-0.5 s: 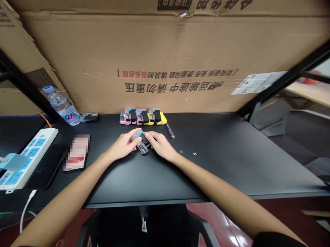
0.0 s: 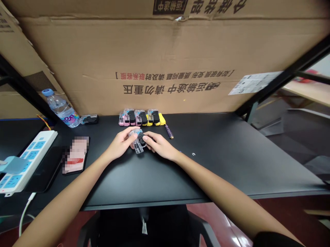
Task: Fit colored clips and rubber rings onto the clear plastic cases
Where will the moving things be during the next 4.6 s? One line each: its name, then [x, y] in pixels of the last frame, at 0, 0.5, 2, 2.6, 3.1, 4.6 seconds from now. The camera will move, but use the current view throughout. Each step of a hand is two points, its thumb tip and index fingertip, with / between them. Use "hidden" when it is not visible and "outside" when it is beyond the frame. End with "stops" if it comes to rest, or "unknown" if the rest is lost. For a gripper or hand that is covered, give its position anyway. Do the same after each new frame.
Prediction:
clear plastic case with blue and red parts: [137, 139] [133, 137] [133, 139] [132, 144] [137, 137] [136, 143]
left hand: [138, 134]/[140, 129] [137, 132]/[138, 131] [136, 133]/[138, 131] [140, 138]/[141, 138] [140, 134]/[139, 129] [140, 134]/[143, 136]
right hand: [142, 136]/[141, 142] [142, 136]/[142, 143] [143, 136]/[138, 141] [143, 138]/[150, 147] [145, 131]/[145, 140] [145, 134]/[152, 145]

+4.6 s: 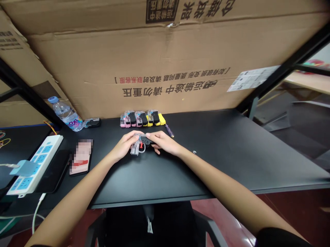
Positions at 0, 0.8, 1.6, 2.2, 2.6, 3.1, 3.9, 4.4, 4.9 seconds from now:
right hand: [145, 134]/[153, 144] [144, 134]/[148, 144] [144, 133]/[145, 144] [140, 143]/[138, 137] [146, 141]/[142, 137] stops

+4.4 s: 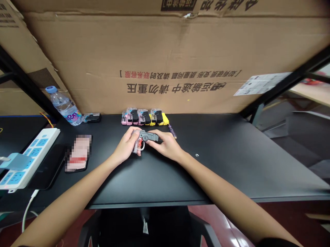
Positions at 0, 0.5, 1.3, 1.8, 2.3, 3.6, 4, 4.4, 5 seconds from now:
clear plastic case with blue and red parts: [139, 141] [138, 140] [138, 139] [136, 142] [135, 133] [141, 138] stops
black plastic clip: [150, 137] [150, 138] [150, 139] [151, 141] [154, 131] [147, 136] stops
left hand: [143, 129]/[142, 132] [143, 129]/[142, 132] [141, 130]/[142, 133] [143, 129]/[143, 133] [139, 127]/[138, 124] [146, 136]/[143, 135] stops
right hand: [147, 140]/[145, 135] [147, 142]/[145, 135] [146, 144]/[145, 138] [147, 145]/[146, 139] [151, 135]/[148, 124] [148, 135]/[142, 130] stops

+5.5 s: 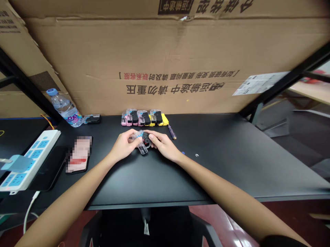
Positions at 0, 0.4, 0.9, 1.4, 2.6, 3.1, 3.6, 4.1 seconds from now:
clear plastic case with blue and red parts: [140, 141] [140, 141] [141, 140] [139, 139] [142, 138] [142, 139] [141, 138] [141, 129]
black plastic clip: [146, 139] [147, 138] [147, 137] [146, 136] [147, 138] [147, 139] [152, 137] [148, 130]
left hand: [144, 139]/[142, 138] [144, 137]/[141, 138] [144, 136]/[143, 135] [144, 137]/[142, 135] [144, 136]/[144, 134] [144, 137]/[144, 134] [140, 140]/[143, 136] [144, 136]/[143, 130]

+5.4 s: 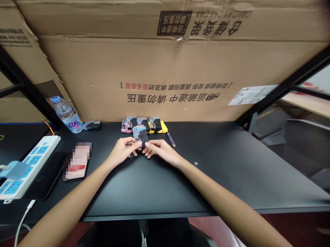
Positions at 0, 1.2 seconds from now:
clear plastic case with blue and red parts: [138, 134] [149, 121]
black plastic clip: [144, 137] [156, 123]
left hand: [143, 141]/[139, 147] [141, 144]/[144, 136]
right hand: [145, 143]/[144, 150] [153, 127]/[151, 130]

